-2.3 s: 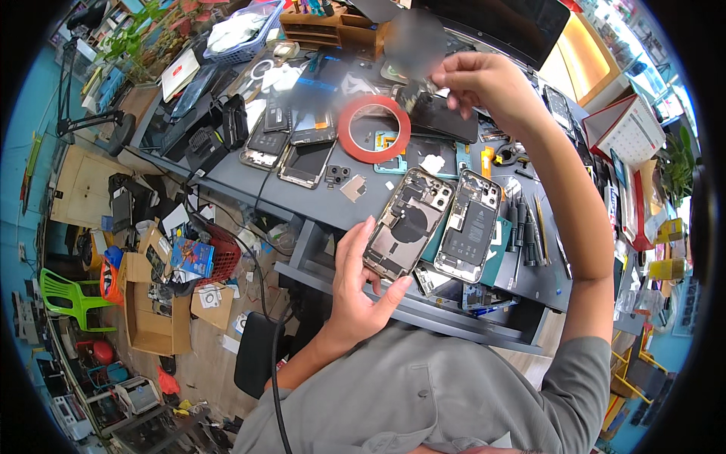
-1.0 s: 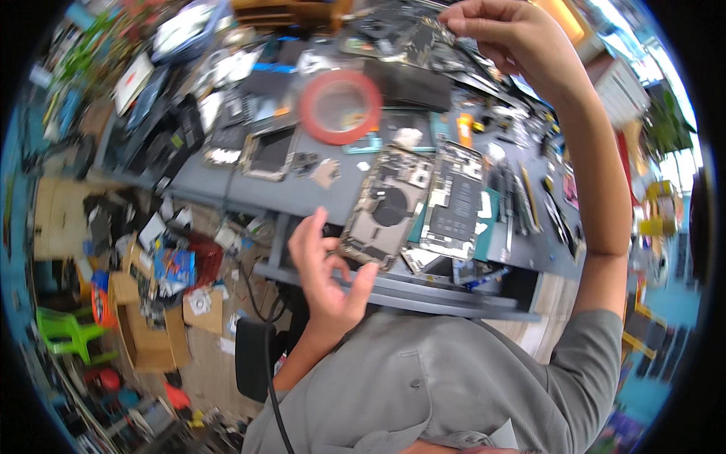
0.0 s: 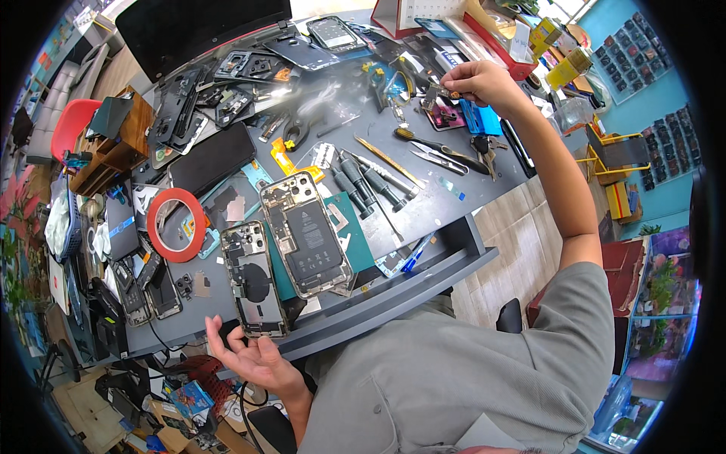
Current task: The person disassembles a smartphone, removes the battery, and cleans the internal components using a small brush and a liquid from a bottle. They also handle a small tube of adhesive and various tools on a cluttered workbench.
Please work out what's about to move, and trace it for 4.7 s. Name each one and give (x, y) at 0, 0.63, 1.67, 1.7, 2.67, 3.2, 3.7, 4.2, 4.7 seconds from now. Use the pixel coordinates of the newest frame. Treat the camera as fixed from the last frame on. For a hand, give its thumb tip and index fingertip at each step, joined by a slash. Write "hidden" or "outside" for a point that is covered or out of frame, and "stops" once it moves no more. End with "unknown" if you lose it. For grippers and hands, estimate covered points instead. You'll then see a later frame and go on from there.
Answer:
gray desk drawer: (369, 304) (369, 304) (369, 304) (369, 304) (360, 334) (362, 338) (358, 347) (355, 339) (353, 329)
left hand: (256, 334)/(207, 321) (265, 330)/(208, 316) (202, 346)/(186, 314) (203, 347)/(187, 315) (260, 377)/(274, 381) (314, 343)/(313, 332) (313, 341)/(310, 332) (311, 339)/(309, 331) (307, 332)/(304, 327)
right hand: (445, 85)/(441, 84) (439, 86)/(436, 77) (396, 239)/(401, 239) (401, 236)/(404, 238) (436, 273)/(427, 276) (372, 338)/(369, 326) (382, 343)/(385, 335) (399, 335)/(404, 320) (396, 323)/(406, 307)

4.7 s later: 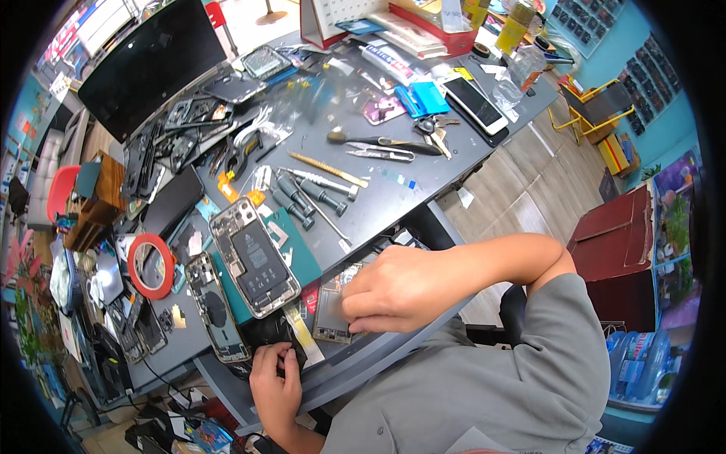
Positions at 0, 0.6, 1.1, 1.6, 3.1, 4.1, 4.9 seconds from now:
clear plastic bottle with orange label and black cap: (528, 67) (528, 67) (528, 67) (528, 67) (528, 67) (541, 66) (466, 48)
gray desk drawer: (346, 346) (336, 337) (331, 326) (336, 333) stops
left hand: (290, 354)/(287, 348) (283, 336)/(280, 333) (280, 334)/(278, 332) (295, 333)/(287, 331) (344, 341)/(331, 331) (290, 312)/(311, 303) (303, 318)/(309, 292)
right hand: (360, 333)/(368, 314) (358, 320)/(372, 304) (345, 285)/(366, 277) (337, 274)/(361, 268) (321, 195)/(314, 189) (524, 70)/(540, 70) (462, 86)/(439, 27)

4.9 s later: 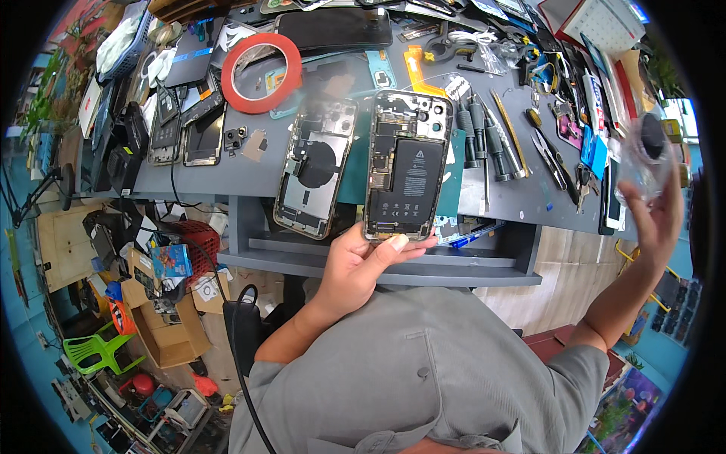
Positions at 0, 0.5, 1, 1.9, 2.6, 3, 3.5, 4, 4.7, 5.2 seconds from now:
clear plastic bottle with orange label and black cap: (647, 162) (543, 134) (538, 127) (538, 128) (531, 124) (527, 120) stops
right hand: (630, 187)/(653, 142) (576, 160)/(531, 86) (572, 151)/(519, 78) (575, 149)/(521, 78) (573, 143)/(513, 72) (573, 138)/(511, 68) stops

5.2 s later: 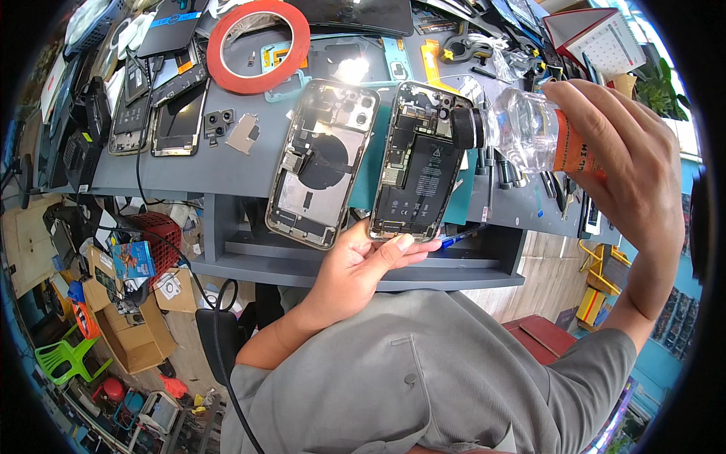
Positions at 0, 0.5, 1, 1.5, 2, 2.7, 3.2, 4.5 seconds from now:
opened smartphone with black battery: (421, 162) (421, 162) (421, 163) (421, 163) (418, 161) (393, 161) (384, 156) (409, 160)
clear plastic bottle with orange label and black cap: (540, 134) (536, 133) (536, 133) (545, 141) (544, 140) (657, 222) (631, 235) (642, 187)
right hand: (583, 159)/(550, 86) (584, 156)/(545, 84) (585, 156)/(544, 82) (585, 165)/(556, 92) (577, 174)/(558, 96) (667, 255)/(669, 185) (641, 234)/(641, 234) (634, 204)/(654, 185)

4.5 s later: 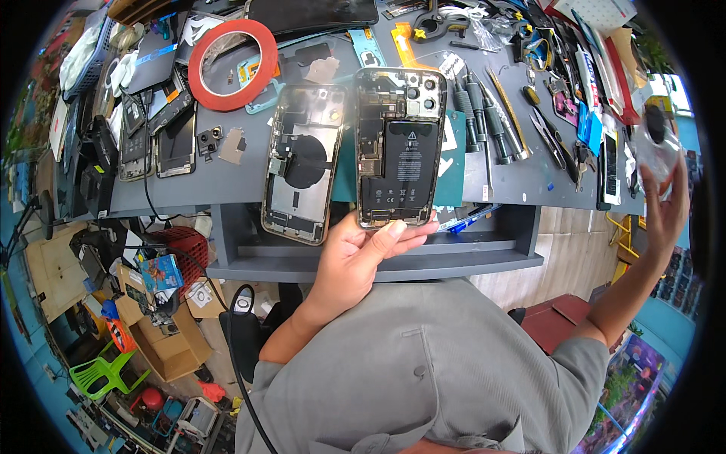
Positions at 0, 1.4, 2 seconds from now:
clear plastic bottle with orange label and black cap: (657, 148) (556, 112) (555, 109)
right hand: (651, 168)/(669, 145) (597, 145)/(563, 64) (596, 141)/(562, 61)

